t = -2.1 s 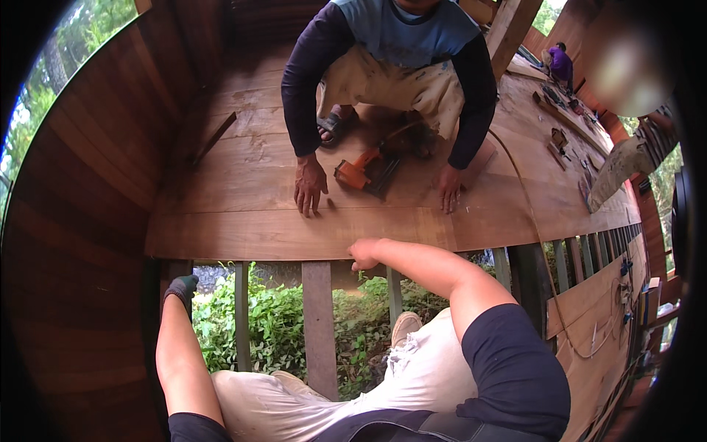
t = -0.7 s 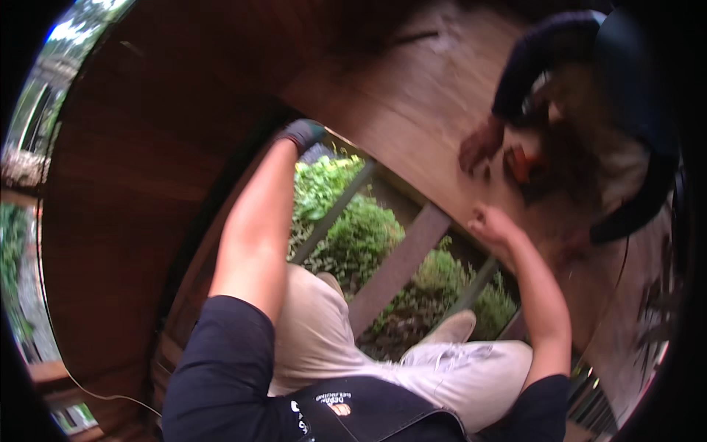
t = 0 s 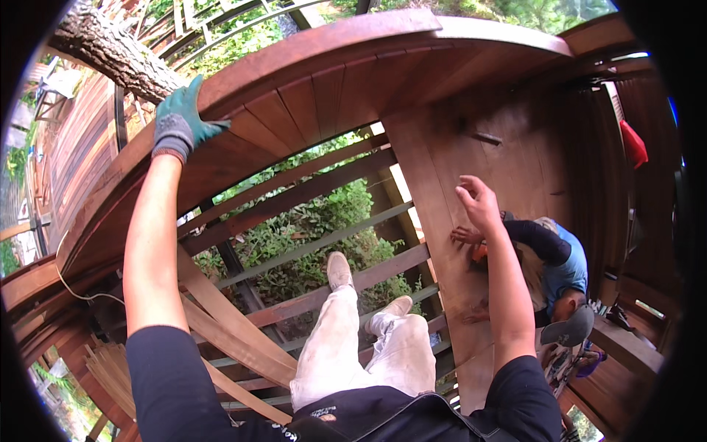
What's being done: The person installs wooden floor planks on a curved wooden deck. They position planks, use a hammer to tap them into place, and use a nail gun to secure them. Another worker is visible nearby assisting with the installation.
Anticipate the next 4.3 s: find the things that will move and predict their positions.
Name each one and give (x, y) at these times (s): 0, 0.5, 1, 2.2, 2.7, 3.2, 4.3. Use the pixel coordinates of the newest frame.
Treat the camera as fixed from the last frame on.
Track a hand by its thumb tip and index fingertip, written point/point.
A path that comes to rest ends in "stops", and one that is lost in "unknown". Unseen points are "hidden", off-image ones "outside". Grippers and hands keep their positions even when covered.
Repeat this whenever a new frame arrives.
left hand: (221, 125)/(197, 77) (235, 143)/(206, 97) (224, 145)/(196, 121) (225, 105)/(225, 53) (312, 61)/(321, 25) (313, 59)/(326, 26) (318, 43)/(330, 13)
right hand: (458, 189)/(462, 180) (474, 31)/(481, 27) (473, 37)/(473, 36) (435, 11)/(438, 15) (465, 54)/(461, 49) (279, 253)/(279, 256) (267, 252)/(269, 256)

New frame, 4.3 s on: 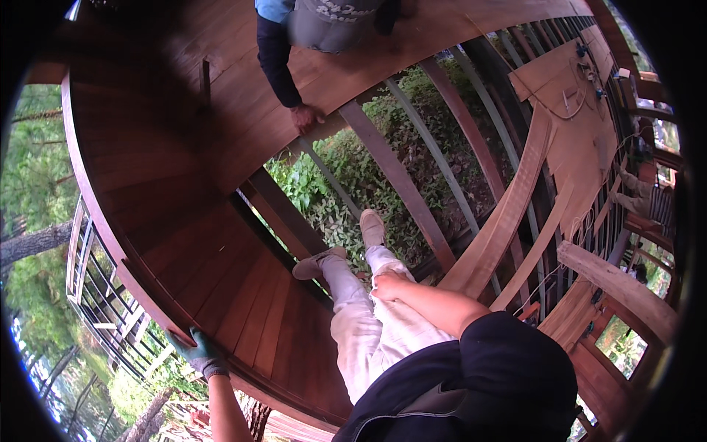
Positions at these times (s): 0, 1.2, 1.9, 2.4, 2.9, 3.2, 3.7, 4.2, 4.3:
left hand: (191, 329)/(166, 328) (194, 314)/(169, 316) (300, 205)/(281, 203) (286, 216)/(287, 228) (404, 46)/(403, 49) (490, 54)/(485, 60) (468, 44)/(457, 45) (571, 33)/(563, 31) (584, 39)/(578, 38)
right hand: (373, 294)/(378, 286) (423, 280)/(426, 283) (507, 230)/(504, 234) (509, 226)/(506, 233) (511, 235)/(508, 241) (523, 228)/(518, 237) (577, 182)/(574, 182) (578, 174)/(575, 175) (574, 171)/(572, 172)

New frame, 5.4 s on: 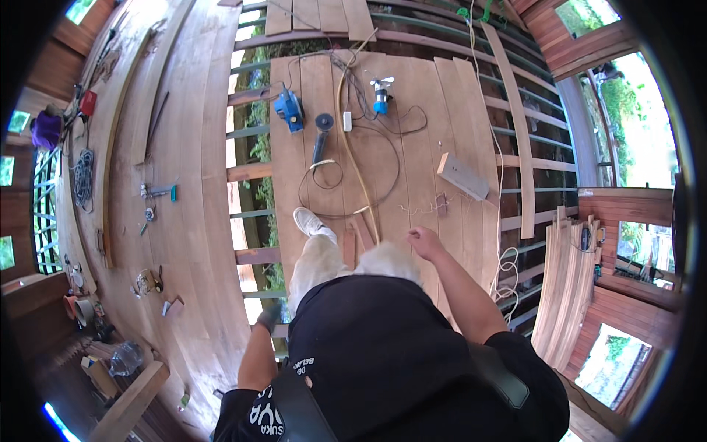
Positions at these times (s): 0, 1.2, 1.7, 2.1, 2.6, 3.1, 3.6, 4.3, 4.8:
black angle grinder: (321, 137) (321, 137) (321, 137) (323, 149) (314, 156) (163, 161) (47, 378) hidden hidden
white power socket strip: (347, 122) (354, 121) (352, 125) (350, 128) (350, 128) (350, 128) (346, 129) (355, 123) (350, 88)
black power plug of the trim router: hidden (374, 124) (375, 130) (405, 146) stops
left hand: (277, 302)/(277, 307) (358, 121)/(351, 132) (355, 126)/(358, 132) (328, 164)/(314, 161) (330, 173)/(329, 177) (170, 193)/(191, 169) (71, 363)/(51, 302) (168, 376)/(143, 339) (226, 404)/(189, 376)
right hand: (409, 237)/(412, 235) (369, 122)/(370, 125) (368, 129)/(372, 130) (413, 155)/(411, 149) (428, 172)/(431, 170) (318, 256)/(306, 254) (375, 188)/(380, 188) (421, 87)/(422, 100) outside

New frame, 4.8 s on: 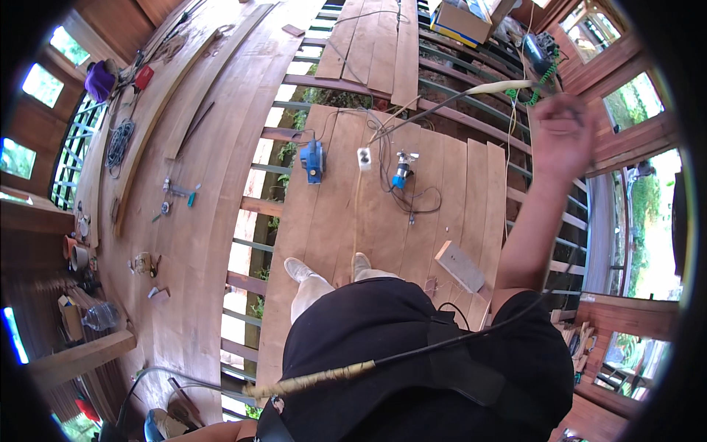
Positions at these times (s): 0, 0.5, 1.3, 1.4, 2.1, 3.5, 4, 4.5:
black angle grinder: hidden (129, 415) (261, 225) (266, 231) (297, 255) (433, 233) (597, 281) (625, 352)
white power socket strip: (365, 158) (412, 161) (345, 203) (345, 203) (345, 203) (345, 203) (399, 200) (396, 199)
yellow air hose: (357, 215) (357, 215) (357, 215) (357, 215) (358, 244) (302, 391) stops
left hand: (166, 399)/(146, 369) (115, 430)/(95, 400) (275, 255)/(285, 246) (279, 257)/(287, 249) (309, 260)/(305, 263) (333, 268)/(322, 241) (404, 193)/(389, 189) (418, 197)/(419, 191)

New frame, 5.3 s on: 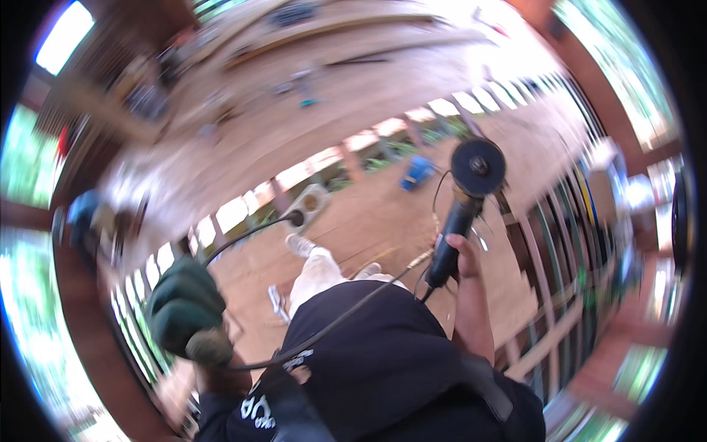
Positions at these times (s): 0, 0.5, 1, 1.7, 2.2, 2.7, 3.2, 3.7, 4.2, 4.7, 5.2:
black angle grinder: (461, 218) (402, 177) (279, 61) (152, 194) (137, 236) (136, 230) (117, 262) (112, 276) (115, 290) (121, 286) (135, 326)
white power socket strip: (307, 207) (283, 235) (268, 254) (243, 241) hidden hidden hidden hidden hidden hidden (265, 324)
left hand: (214, 348)/(218, 322) (214, 362)/(235, 367) (217, 308)/(212, 307) (319, 389)/(325, 387) (207, 387)/(212, 384) (232, 379)/(237, 378) (189, 385)/(194, 383) (191, 402)/(194, 401) (185, 417)/(188, 416) (124, 400)/(127, 401) (104, 377)/(106, 379)
right hand: (451, 238)/(444, 230) (403, 219)/(390, 207) (212, 143)/(203, 124) (124, 245)/(135, 241) (115, 272)/(121, 263) (113, 267)/(118, 258) (99, 287)/(102, 280) (98, 297)/(101, 292) (106, 305)/(110, 302) (112, 302)/(117, 297) (128, 335)/(136, 333)

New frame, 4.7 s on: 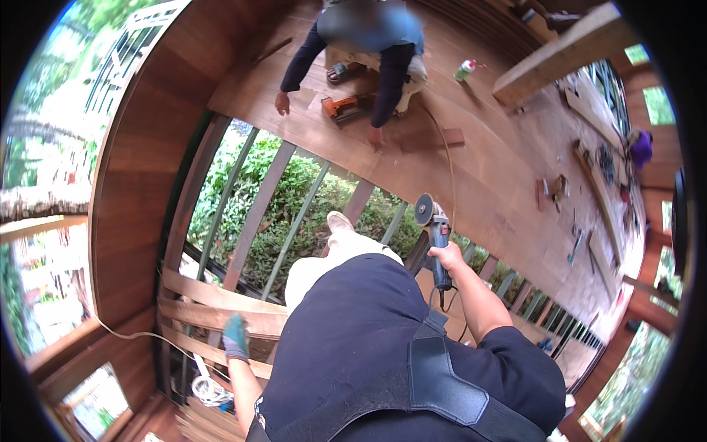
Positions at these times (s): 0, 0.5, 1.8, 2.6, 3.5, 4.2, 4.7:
black angle grinder: (439, 236) (455, 318) (454, 352) (448, 324) (442, 325) stops
left hand: (236, 315)/(241, 318) (210, 248)/(210, 252) (326, 289)/(318, 287) (353, 324)/(352, 316) (349, 280)/(353, 277) (440, 234)/(457, 242) (318, 192)/(320, 197)
right hand: (430, 252)/(437, 251) (432, 319)/(439, 322) (423, 345)/(419, 348) (424, 330)/(425, 335) (394, 345)/(396, 343) (382, 261)/(383, 260) (370, 218)/(372, 219)

